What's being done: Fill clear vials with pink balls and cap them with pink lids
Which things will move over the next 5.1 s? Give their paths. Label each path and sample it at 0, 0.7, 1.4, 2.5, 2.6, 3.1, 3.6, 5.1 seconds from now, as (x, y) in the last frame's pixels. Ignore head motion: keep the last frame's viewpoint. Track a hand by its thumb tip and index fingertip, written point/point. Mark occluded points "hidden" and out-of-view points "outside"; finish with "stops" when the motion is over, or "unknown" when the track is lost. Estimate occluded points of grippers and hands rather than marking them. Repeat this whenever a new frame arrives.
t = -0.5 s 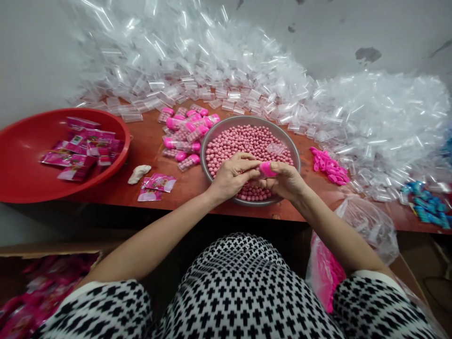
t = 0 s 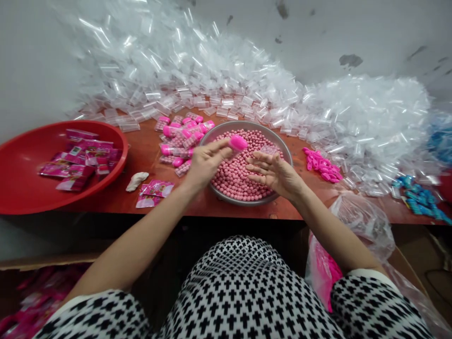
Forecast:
clear plastic vial: (269, 151) (272, 151) (265, 166) (257, 165) (251, 163) (251, 162) (254, 163) (256, 167)
pink rubber lid: hidden (291, 187) (292, 180) (269, 165) (262, 165) (262, 161) (278, 159) (264, 162)
left hand: (232, 147)/(235, 140) (268, 151)/(273, 148) (268, 167)/(263, 170) (256, 171)/(260, 168) (250, 168)/(255, 166) (250, 165)/(255, 162) (256, 166)/(258, 162) (257, 168)/(260, 161)
right hand: (271, 153)/(257, 156) (299, 177)/(296, 178) (290, 181)/(294, 181) (261, 171)/(255, 163) (257, 170)/(253, 165) (253, 166)/(249, 161) (274, 144)/(264, 149) (274, 157)/(262, 159)

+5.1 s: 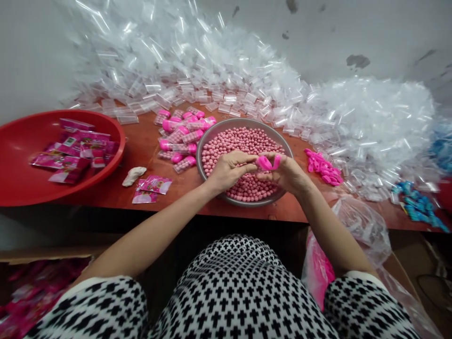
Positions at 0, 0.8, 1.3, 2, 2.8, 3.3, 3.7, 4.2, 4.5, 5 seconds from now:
clear plastic vial: (257, 168) (244, 153) hidden hidden hidden hidden hidden hidden hidden hidden
pink rubber lid: (266, 163) (249, 147) hidden hidden hidden hidden hidden hidden hidden hidden
clear plastic vial: (297, 147) (297, 147) (279, 147) (276, 135) (268, 157) (276, 158) (270, 160) (265, 157) (266, 159) (263, 162)
pink rubber lid: (302, 166) (302, 166) hidden hidden hidden hidden (300, 157) (271, 153) (273, 156) (270, 160)
left hand: (259, 169)/(262, 162) (247, 154)/(249, 148) unknown
right hand: (277, 159)/(264, 160) (295, 152)/(273, 151) (277, 149)/(279, 147) (281, 145)/(278, 131) (281, 157)/(277, 156) (291, 161)/(290, 159) (296, 152)/(298, 149) (271, 159)/(262, 148) (271, 160)/(267, 153) (267, 165)/(265, 161)

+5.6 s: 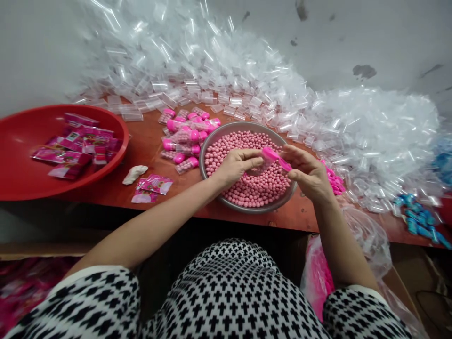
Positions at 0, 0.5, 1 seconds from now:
clear plastic vial: (264, 161) (269, 170) (259, 159)
pink rubber lid: (275, 157) (277, 167) (266, 154)
left hand: (268, 162)/(271, 158) (270, 171)/(274, 168) (256, 156)/(259, 155)
right hand: (282, 175)/(280, 153) (281, 161)/(268, 166) (280, 145)/(260, 158)

